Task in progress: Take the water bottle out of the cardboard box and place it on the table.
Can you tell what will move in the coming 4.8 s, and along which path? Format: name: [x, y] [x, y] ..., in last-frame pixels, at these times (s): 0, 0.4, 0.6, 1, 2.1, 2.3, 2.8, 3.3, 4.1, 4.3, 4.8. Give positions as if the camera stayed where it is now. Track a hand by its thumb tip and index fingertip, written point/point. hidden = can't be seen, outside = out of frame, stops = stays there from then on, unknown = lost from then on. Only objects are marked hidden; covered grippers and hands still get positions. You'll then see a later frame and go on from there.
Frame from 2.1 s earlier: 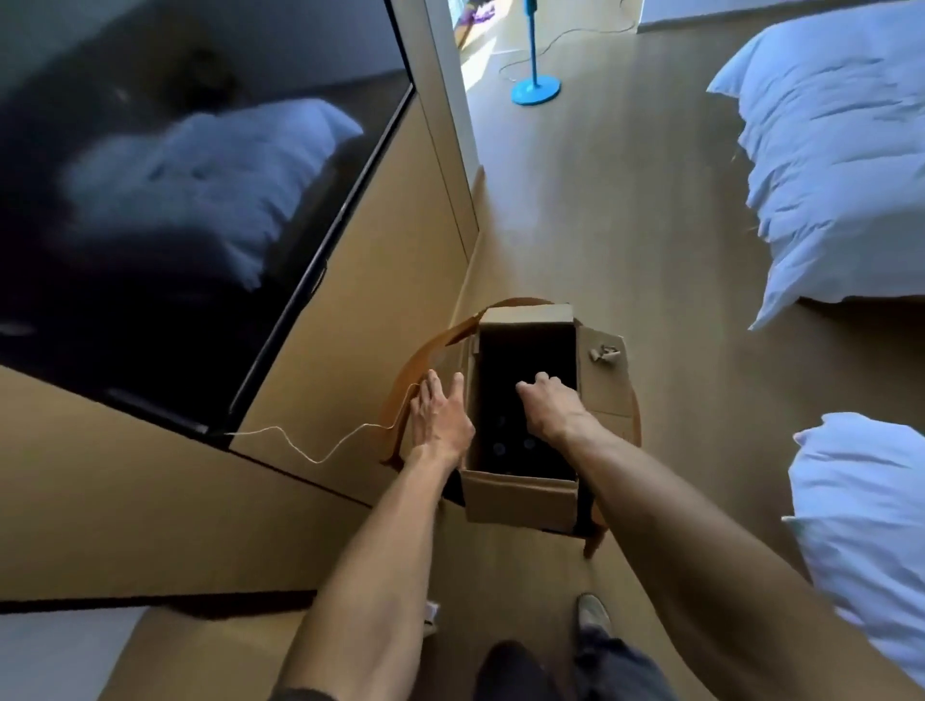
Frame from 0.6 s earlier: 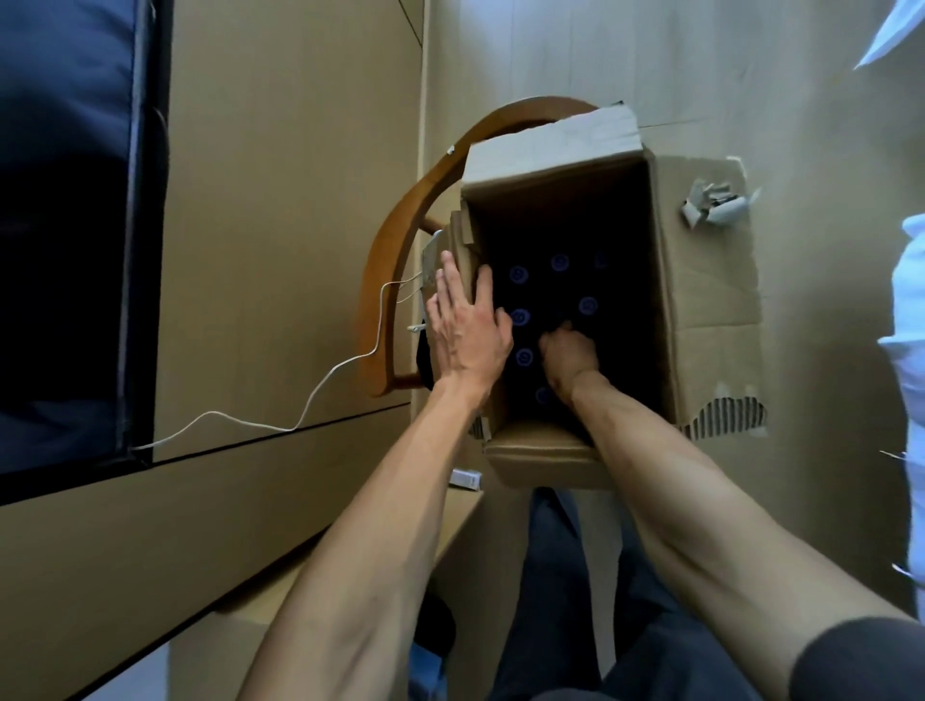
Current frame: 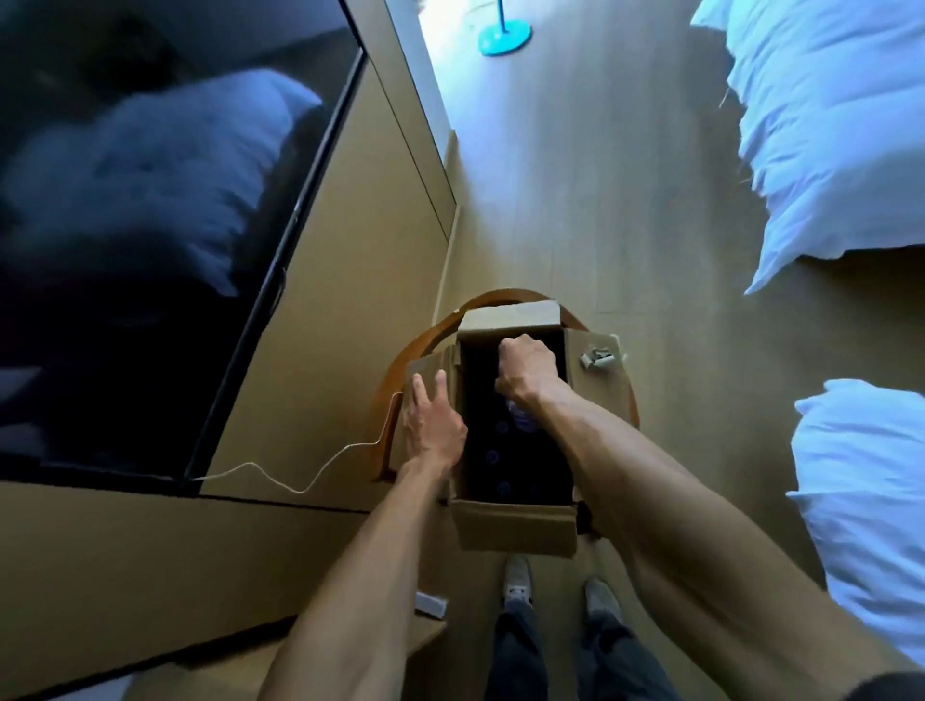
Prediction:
clear water bottle with blue cap: [522, 413] [448, 393] [297, 459] outside hidden hidden hidden hidden hidden hidden outside
left hand: [450, 408]/[438, 368] [432, 442]/[401, 394] [349, 497]/[273, 456] outside unknown
right hand: [503, 374]/[506, 369] [397, 359]/[402, 349] [207, 467]/[222, 433] outside unknown

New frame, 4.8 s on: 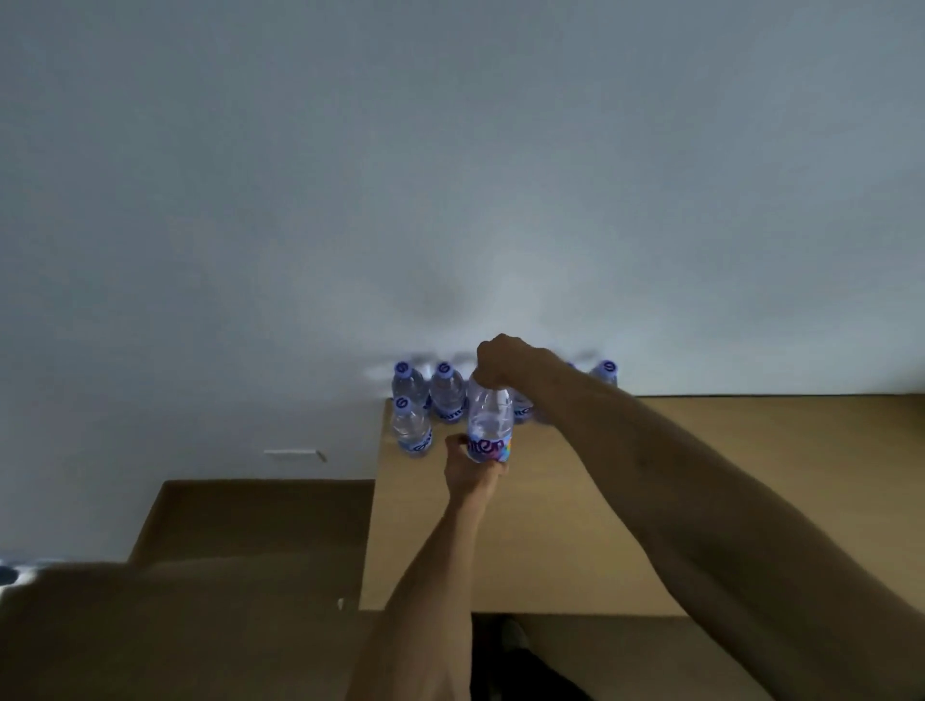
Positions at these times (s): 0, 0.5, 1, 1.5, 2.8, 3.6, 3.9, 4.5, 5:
clear water bottle with blue cap: [490, 418] [451, 424] [441, 428] [439, 428] [442, 429] [442, 429] hidden hidden hidden
left hand: [509, 463]/[479, 444] [404, 415]/[388, 387] [404, 404]/[403, 390] [406, 409]/[401, 389] [411, 351]/[411, 337] outside outside outside outside
right hand: [482, 370]/[489, 368] [455, 399]/[451, 395] [442, 398]/[428, 398] [441, 407]/[426, 401] [449, 364]/[455, 355] outside outside outside outside

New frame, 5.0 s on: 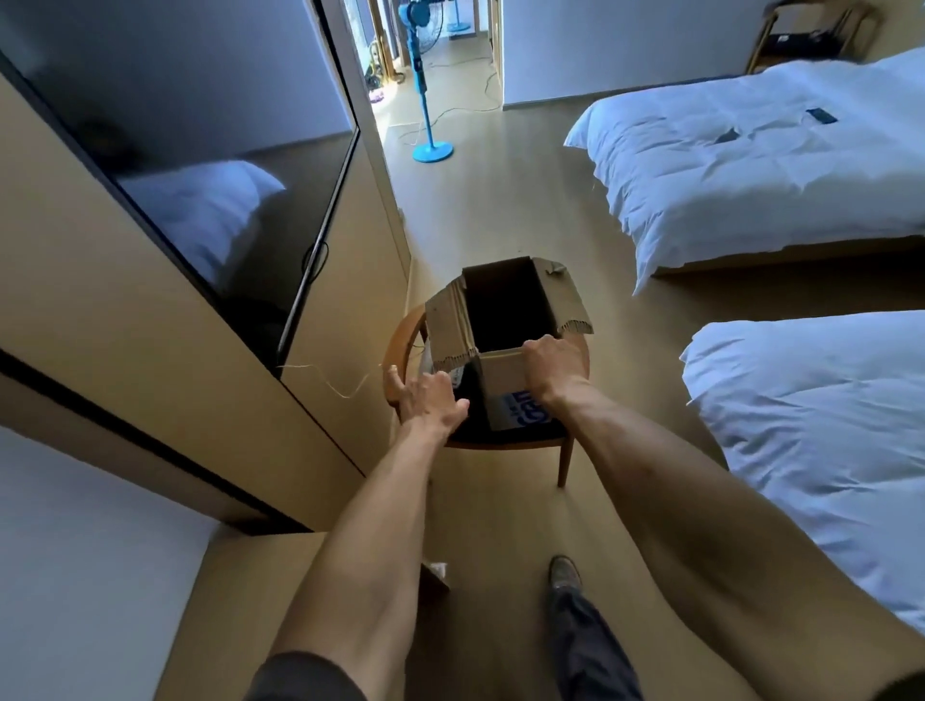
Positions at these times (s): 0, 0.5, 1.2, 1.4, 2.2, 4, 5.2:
clear water bottle with blue cap: hidden hidden hidden hidden hidden [491, 178] [236, 525]
left hand: [463, 397]/[447, 386] [499, 309]/[455, 260] [484, 315]/[486, 286] [492, 323]/[493, 303] [504, 353]/[499, 341] [508, 200]/[500, 200] [251, 552]/[287, 518]
right hand: [534, 378]/[528, 358] [514, 309]/[515, 248] [510, 320]/[506, 297] [510, 324]/[507, 309] [522, 353]/[521, 363] [473, 123]/[476, 127] [79, 511]/[121, 512]

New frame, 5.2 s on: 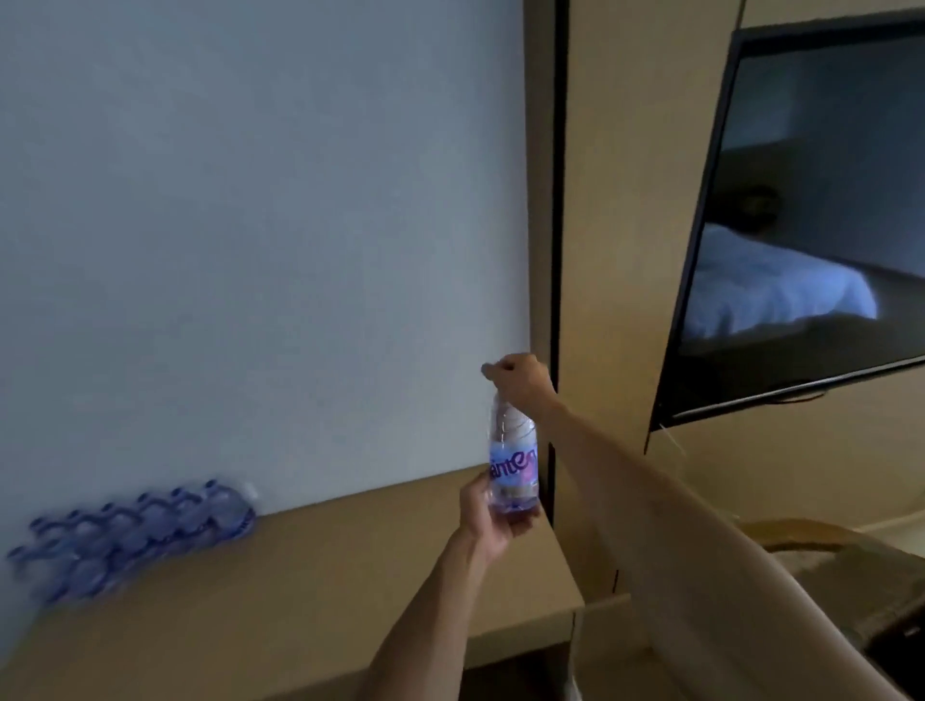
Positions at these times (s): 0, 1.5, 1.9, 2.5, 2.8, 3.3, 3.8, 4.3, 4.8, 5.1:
clear water bottle with blue cap: [513, 451] [208, 522] [138, 570] outside outside outside outside [8, 480] outside [8, 474]
left hand: [502, 469]/[530, 482] [215, 548]/[259, 549] [137, 604]/[190, 592] outside outside outside outside/[29, 555] [8, 498]/[34, 509] [15, 490]/[39, 499] [21, 493]/[53, 508]
right hand: [491, 374]/[498, 391] [154, 448]/[185, 446] [89, 490]/[121, 483] outside outside outside [3, 445]/[26, 454] [44, 414]/[67, 420] [14, 407]/[25, 415] [24, 408]/[46, 416]

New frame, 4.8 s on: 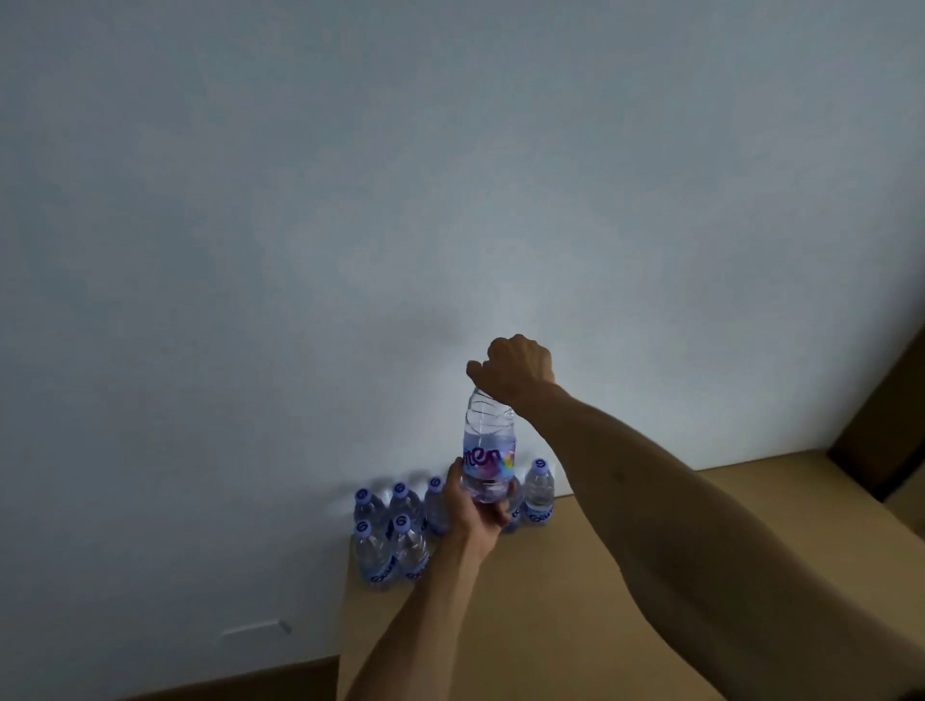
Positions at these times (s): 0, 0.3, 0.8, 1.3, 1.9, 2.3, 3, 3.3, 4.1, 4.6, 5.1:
clear water bottle with blue cap: [488, 441] [503, 443] [514, 447] [508, 463] [478, 466] [457, 509] [443, 537] [441, 539] [442, 552] [442, 552] hidden
left hand: [467, 460]/[504, 473] [486, 465]/[527, 485] [522, 494]/[528, 471] [489, 478]/[523, 493] [461, 489]/[483, 491] [416, 531]/[422, 543] [395, 521]/[397, 499] [402, 511]/[408, 497] [406, 491]/[400, 485] [486, 450]/[481, 438] [779, 510]/[778, 460]
right hand: [482, 365]/[499, 375] [492, 367]/[509, 377] [507, 373]/[513, 379] [508, 394]/[498, 400] [467, 396]/[485, 400] [437, 470]/[458, 461] [435, 510]/[439, 501] [432, 508]/[436, 502] [419, 495]/[430, 485] [509, 451]/[512, 449] outside/[920, 528]

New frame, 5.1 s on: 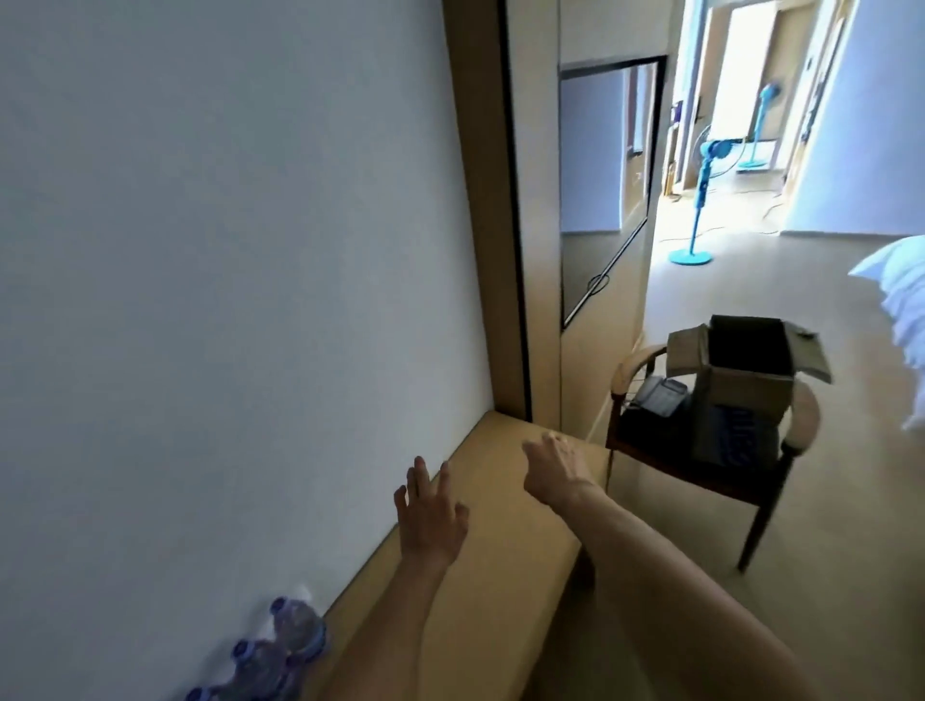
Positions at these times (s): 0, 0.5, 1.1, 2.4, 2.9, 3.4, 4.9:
clear water bottle with blue cap: hidden hidden hidden [724, 379] [719, 392] [725, 394] [739, 238]
left hand: [460, 500]/[443, 462] [669, 448]/[657, 408] [734, 366]/[726, 342] [717, 347]/[701, 338] [716, 345]/[700, 340] [715, 348]/[700, 342] [715, 265]/[711, 279]
right hand: [536, 466]/[525, 453] [776, 437]/[763, 396] [801, 359]/[802, 328] [731, 380]/[727, 385] [714, 390]/[708, 393] [723, 390]/[717, 393] [747, 227]/[751, 227]

